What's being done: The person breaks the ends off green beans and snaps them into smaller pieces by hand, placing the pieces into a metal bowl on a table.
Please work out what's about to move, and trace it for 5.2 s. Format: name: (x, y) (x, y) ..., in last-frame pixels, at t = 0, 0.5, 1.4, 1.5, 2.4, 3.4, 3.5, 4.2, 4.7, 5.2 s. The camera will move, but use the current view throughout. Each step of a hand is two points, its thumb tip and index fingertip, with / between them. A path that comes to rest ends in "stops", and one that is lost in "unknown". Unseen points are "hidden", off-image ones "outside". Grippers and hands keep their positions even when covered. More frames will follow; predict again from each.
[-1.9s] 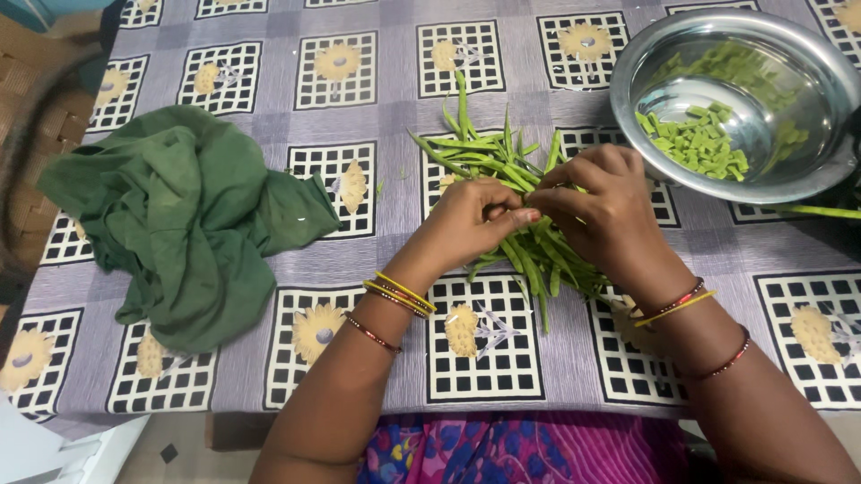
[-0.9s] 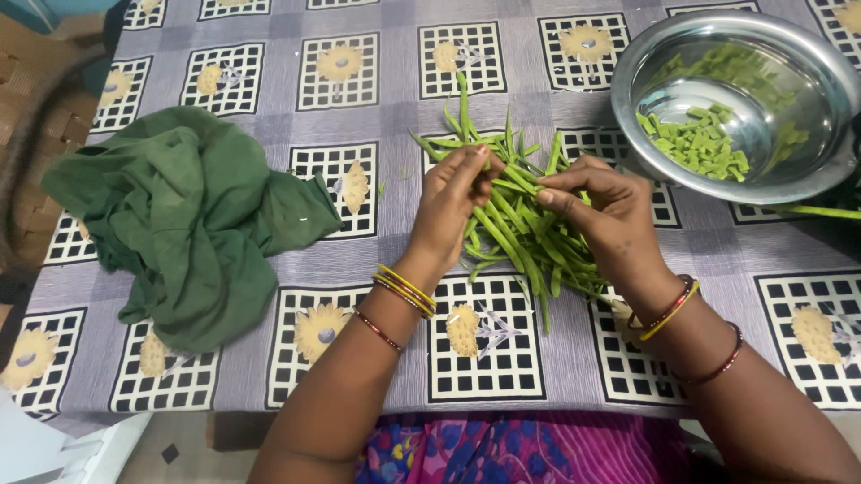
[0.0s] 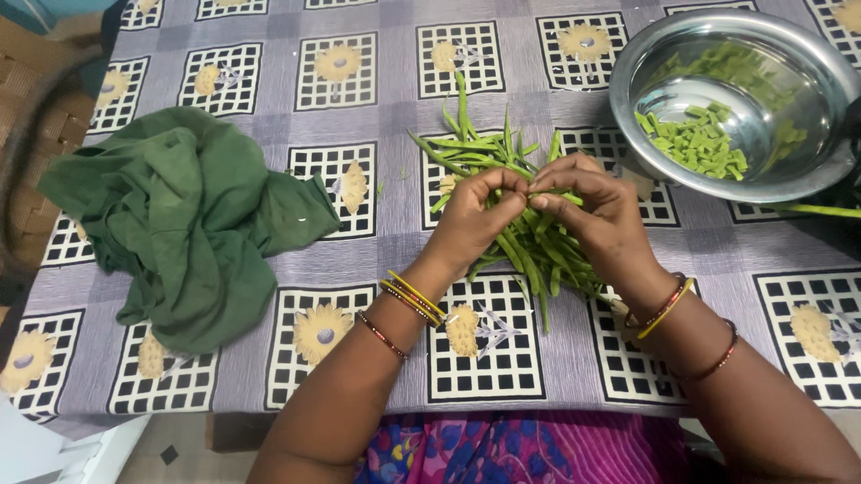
green bean: (529, 195) (562, 172) (527, 201) (530, 199) (536, 189) (544, 198) (543, 196) (537, 192) hidden hidden
handful of snapped bean pieces: hidden hidden hidden hidden hidden hidden hidden hidden (478, 178) (544, 276)
left hand: (522, 200)/(527, 197) (536, 207)/(535, 198) (534, 213)/(518, 213) (535, 211)/(521, 213) (508, 180)/(523, 184) (530, 200)/(529, 191) (536, 200)/(537, 194) (527, 190)/(533, 189) (472, 164)/(482, 153) (539, 210)/(581, 199)
right hand: (536, 206)/(532, 196) (580, 170)/(571, 157) (547, 210)/(534, 195) (549, 209)/(534, 194) (542, 195)/(538, 179) (555, 193)/(550, 183) (558, 194)/(553, 187) (546, 197)/(557, 196) (528, 202)/(521, 202) (545, 196)/(520, 221)

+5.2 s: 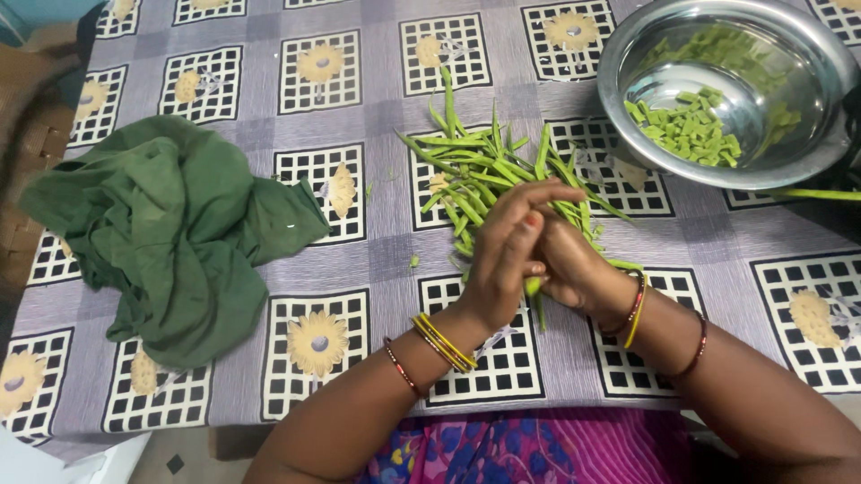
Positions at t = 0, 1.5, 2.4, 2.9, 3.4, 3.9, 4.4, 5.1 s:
green bean: hidden hidden (500, 192) (510, 201) (511, 199) (518, 199) (533, 193) (529, 189)
handful of snapped bean pieces: (534, 280) (699, 117) hidden hidden hidden hidden hidden hidden
left hand: (524, 217)/(568, 201) (468, 154)/(482, 146) (478, 189)/(482, 176) (494, 207)/(491, 205) (493, 198)/(504, 204) (516, 202)/(515, 210) (526, 203)/(535, 214) (522, 201)/(521, 172)
right hand: (533, 196)/(509, 222) (679, 106)/(678, 93) (519, 215)/(519, 198) (546, 204)/(520, 190) (526, 208)/(510, 197) (531, 195)/(530, 194) (543, 194)/(535, 188) (547, 201)/(534, 184)

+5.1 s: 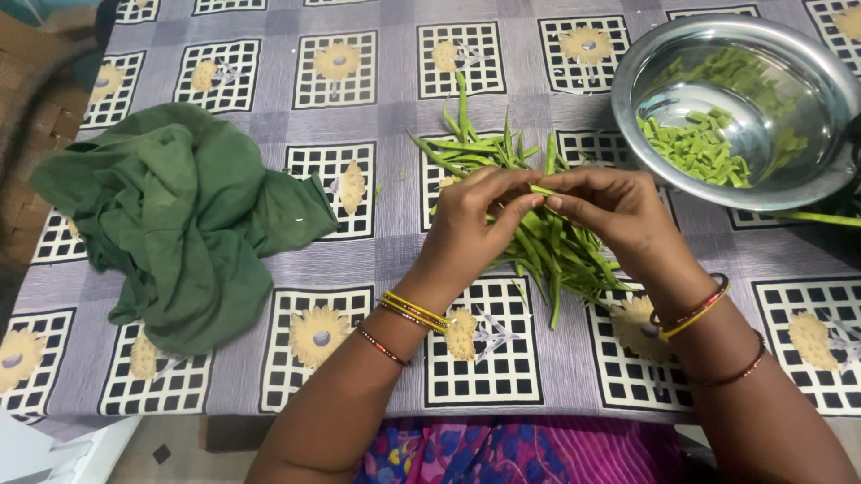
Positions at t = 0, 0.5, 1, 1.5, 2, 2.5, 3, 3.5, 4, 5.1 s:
green bean: (542, 190) (535, 203) (540, 195) (532, 191) (527, 200) (542, 195) (533, 201) (531, 200) (535, 188) (526, 203)
left hand: (535, 200)/(536, 172) (538, 218)/(530, 222) (531, 203)/(540, 207) (513, 189)/(527, 193) (521, 207)/(521, 207) (534, 207)/(532, 186) (533, 212)/(519, 200) (531, 211)/(527, 205) (525, 192)/(529, 191) (516, 208)/(520, 207)
right hand: (559, 203)/(546, 185) (547, 208)/(540, 200) (547, 199)/(540, 192) (542, 196)/(537, 184) (535, 209)/(531, 198) (551, 193)/(547, 192) (551, 209)/(537, 195) (545, 202)/(537, 197) (543, 198)/(541, 187) (537, 209)/(536, 198)

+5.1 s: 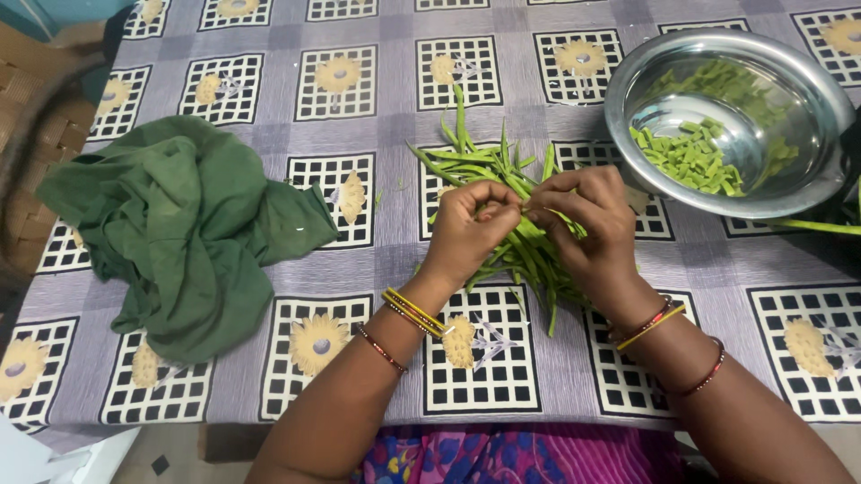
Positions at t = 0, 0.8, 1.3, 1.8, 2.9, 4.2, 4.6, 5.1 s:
green bean: (525, 207) (564, 191) (551, 206) (526, 220) (540, 205) (562, 189) (545, 200) (530, 216)
left hand: (516, 212)/(520, 211) (526, 218)/(526, 211) (522, 212)/(517, 204) (524, 232)/(513, 233) (511, 199)/(523, 202) (534, 232)/(528, 216) (522, 204)/(525, 190) (530, 224)/(511, 230)
right hand: (535, 212)/(535, 201) (558, 199)/(546, 180) (546, 209)/(539, 192) (541, 229)/(525, 216) (541, 214)/(536, 199) (569, 191)/(561, 173) (542, 212)/(532, 195) (540, 223)/(528, 210)

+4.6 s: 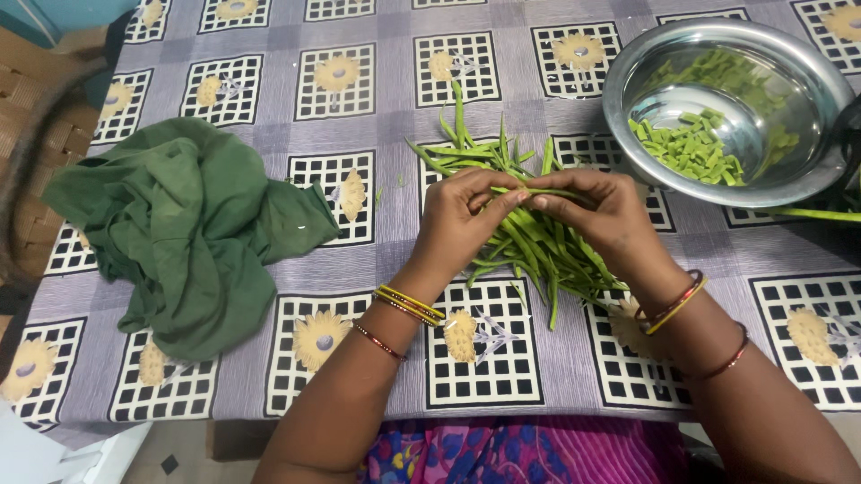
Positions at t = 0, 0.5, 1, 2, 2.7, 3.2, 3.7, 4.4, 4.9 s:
green bean: (545, 192) (530, 208) (534, 204) (537, 194) (526, 213) (536, 201) (527, 189) (528, 198) (557, 188)
left hand: (522, 196)/(524, 183) (530, 217)/(511, 223) (536, 214)/(538, 222) (523, 199)/(524, 193) (528, 224)/(517, 225) (538, 214)/(538, 217) (482, 172)/(494, 178) (519, 207)/(523, 208) (534, 224)/(532, 204)
right hand: (542, 205)/(532, 188) (540, 216)/(528, 203) (544, 211)/(539, 205) (543, 200)/(538, 183) (539, 219)/(531, 210) (546, 208)/(540, 202) (540, 200)/(534, 191) (540, 209)/(531, 202) (564, 186)/(564, 178)

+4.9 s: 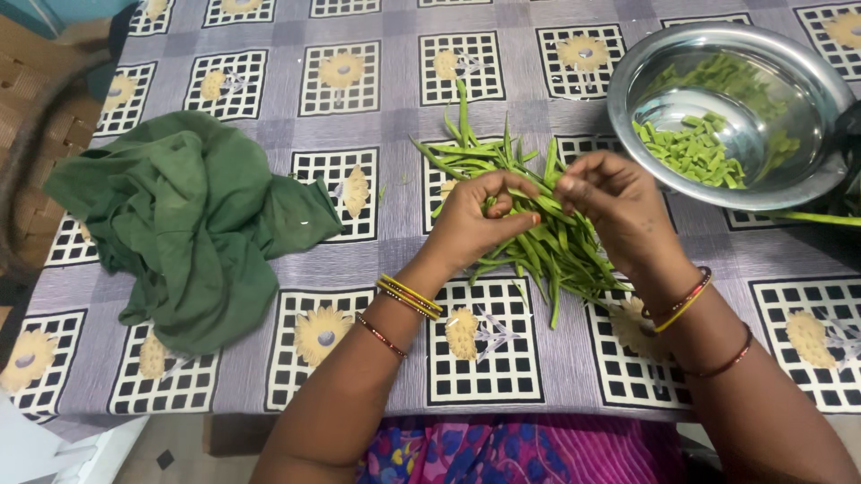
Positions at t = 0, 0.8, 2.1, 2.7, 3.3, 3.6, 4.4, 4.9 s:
green bean: (561, 184) (536, 200) (533, 193) (532, 193) (535, 191) (535, 197) hidden hidden
left hand: (538, 220)/(536, 201) (535, 209)/(530, 202) (519, 195)/(526, 197) (515, 196)/(521, 201) (525, 197)/(524, 188) (532, 204)/(525, 197) (511, 174)/(516, 174) (479, 174)/(495, 167)
right hand: (568, 183)/(568, 174) (551, 203)/(537, 191) (542, 198)/(539, 189) (544, 205)/(534, 196) (546, 193)/(541, 178) (543, 198)/(544, 191) (524, 219)/(533, 220) (531, 191)/(509, 222)

